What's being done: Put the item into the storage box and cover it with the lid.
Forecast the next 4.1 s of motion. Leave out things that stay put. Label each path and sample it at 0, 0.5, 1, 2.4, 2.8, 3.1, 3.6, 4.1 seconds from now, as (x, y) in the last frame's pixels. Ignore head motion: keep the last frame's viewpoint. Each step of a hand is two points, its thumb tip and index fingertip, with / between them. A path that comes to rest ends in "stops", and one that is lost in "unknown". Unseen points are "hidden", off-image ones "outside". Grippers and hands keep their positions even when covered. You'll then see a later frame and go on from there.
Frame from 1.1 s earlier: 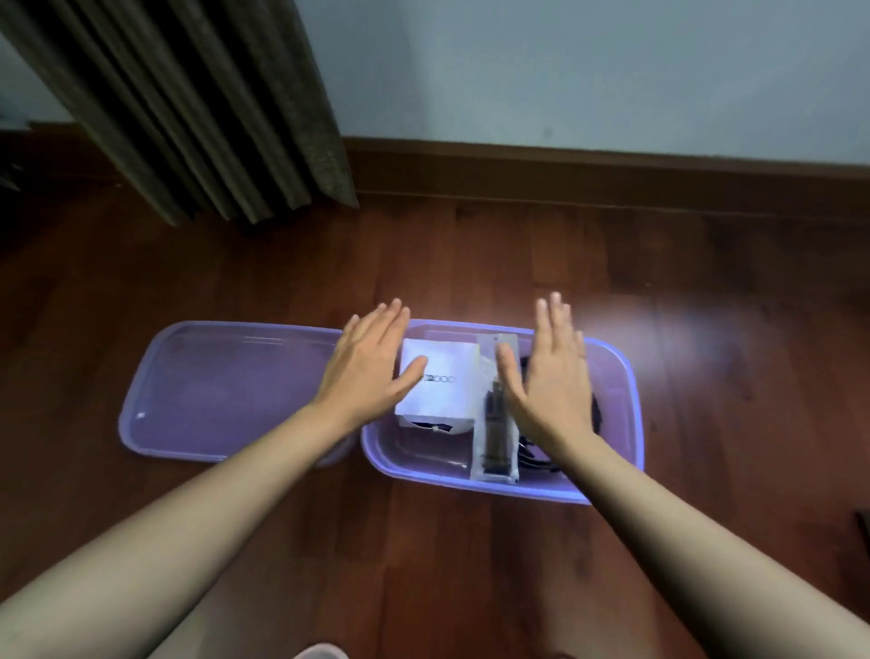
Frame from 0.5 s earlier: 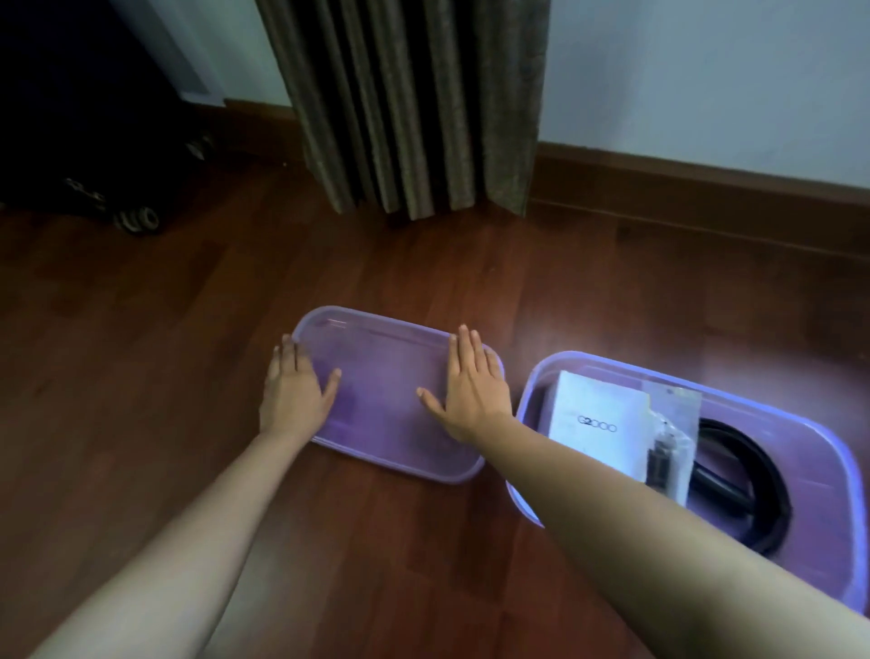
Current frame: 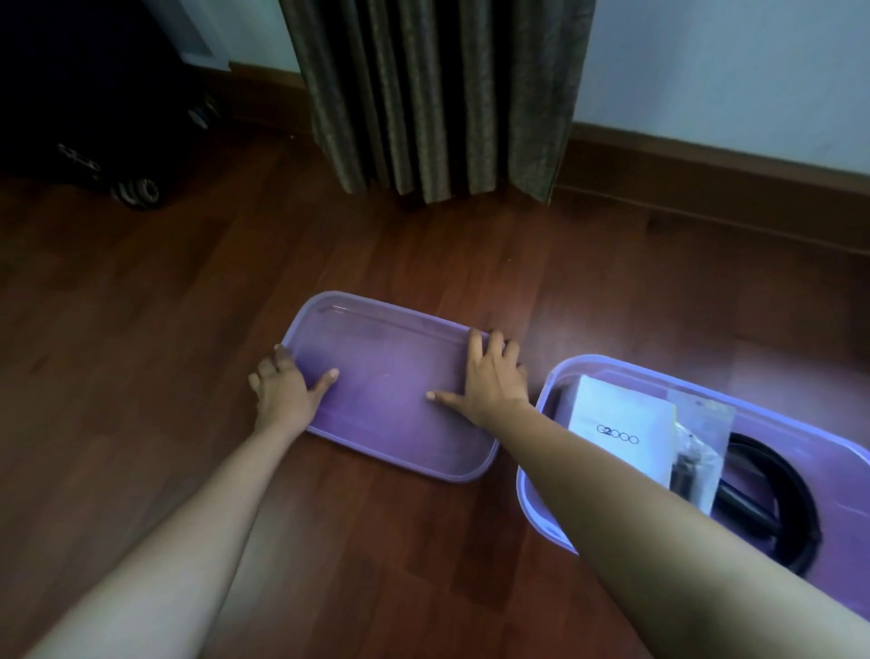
translucent purple plastic lid: (391, 386) (364, 317) (601, 307) (712, 500) (705, 498) (703, 497) (706, 498) (711, 501)
translucent purple storage box: (707, 492) (707, 492) (707, 492) (707, 492) (707, 492) (707, 492) (707, 492) (708, 515)
left hand: (331, 370)/(274, 349) (290, 302)/(217, 280) (453, 280)/(435, 285) (581, 349)/(555, 336) (582, 358)/(573, 358) (582, 354)/(564, 367) (576, 352)/(562, 350) (597, 342)/(558, 380)
right hand: (427, 393)/(479, 323) (422, 301)/(475, 272) (690, 274)/(729, 222) outside (864, 459)/(860, 451) (862, 457)/(855, 465) (869, 460)/(859, 459) outside/(860, 460)

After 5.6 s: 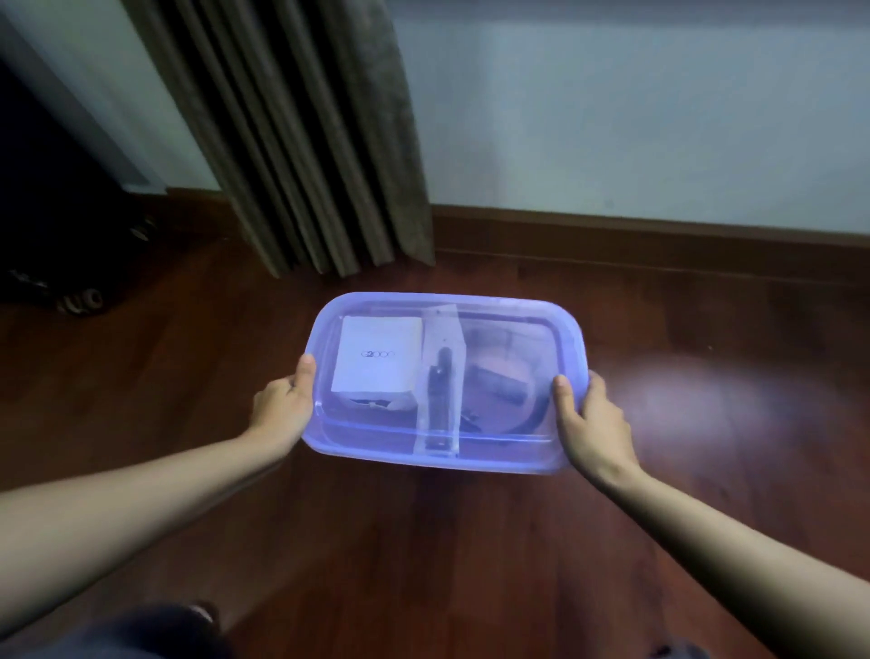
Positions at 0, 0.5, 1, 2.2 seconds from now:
translucent purple plastic lid: (443, 379) (204, 333) (155, 314) (174, 242)
translucent purple storage box: (443, 391) (212, 344) (164, 324) (180, 251)
right hand: (552, 374)/(572, 370) (296, 328)/(324, 327) (230, 307)/(262, 306) (184, 279)/(194, 247)

